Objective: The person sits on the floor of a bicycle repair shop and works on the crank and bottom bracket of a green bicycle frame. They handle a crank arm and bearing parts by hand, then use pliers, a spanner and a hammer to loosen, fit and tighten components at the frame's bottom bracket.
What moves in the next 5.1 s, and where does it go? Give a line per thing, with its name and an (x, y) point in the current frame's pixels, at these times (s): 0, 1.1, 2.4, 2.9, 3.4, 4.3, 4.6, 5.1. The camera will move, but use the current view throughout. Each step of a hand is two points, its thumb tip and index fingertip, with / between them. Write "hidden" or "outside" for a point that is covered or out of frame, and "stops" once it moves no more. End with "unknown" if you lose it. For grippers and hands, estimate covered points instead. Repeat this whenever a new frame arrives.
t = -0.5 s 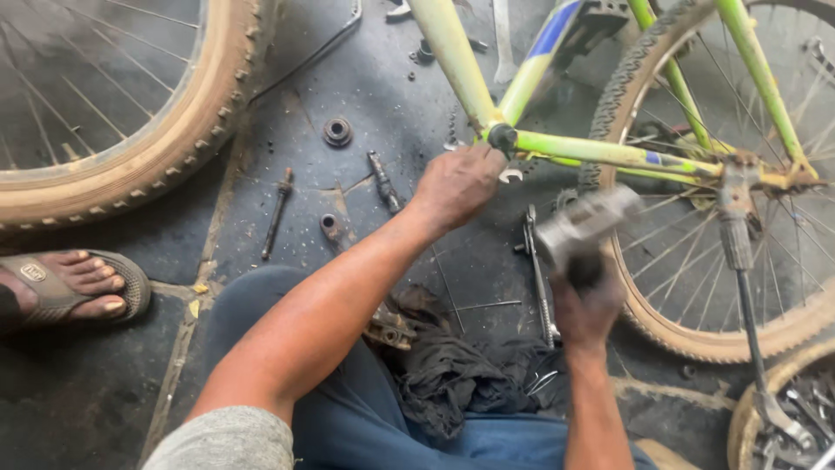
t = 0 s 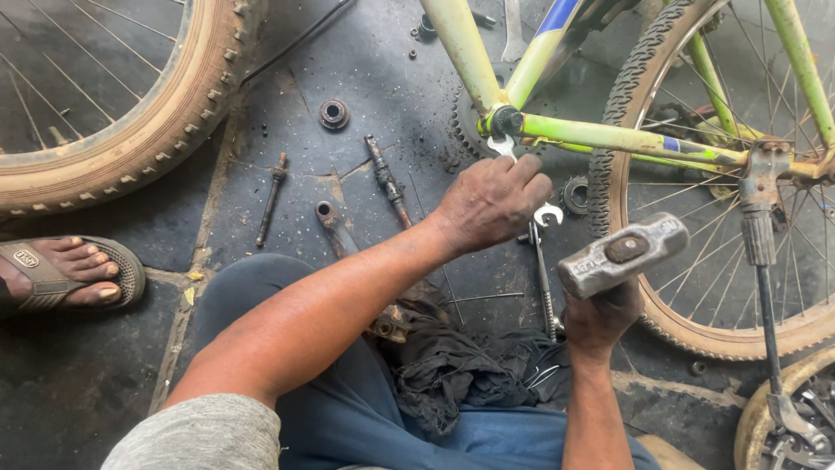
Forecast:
silver open-ended spanner: (524, 181) (527, 172) (491, 137) (483, 129) (476, 133) (546, 180) (549, 179) (553, 173)
steel hammer with wooden handle: (617, 265) (614, 255) (583, 242) (487, 277) (483, 279) (497, 286) stops
left hand: (530, 195)/(526, 192) (533, 181)/(529, 183) (521, 152)/(512, 135) (499, 131)/(509, 111) (493, 129)/(509, 105) (555, 192)/(562, 183) (562, 189)/(565, 180) (564, 186)/(564, 178)
right hand: (562, 271)/(591, 260) (562, 268)/(586, 256) (553, 269)/(569, 253) (481, 294)/(498, 276) stops

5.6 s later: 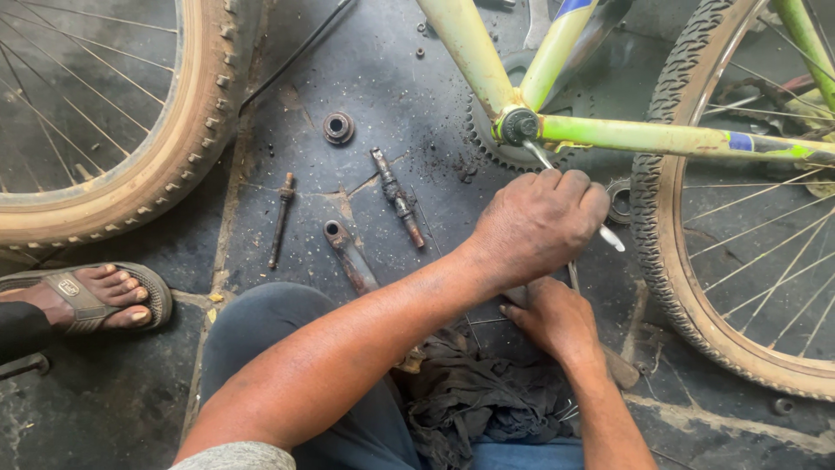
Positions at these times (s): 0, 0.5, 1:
left hand: (585, 210)/(584, 205) (590, 199)/(592, 182) (598, 196)/(595, 188)

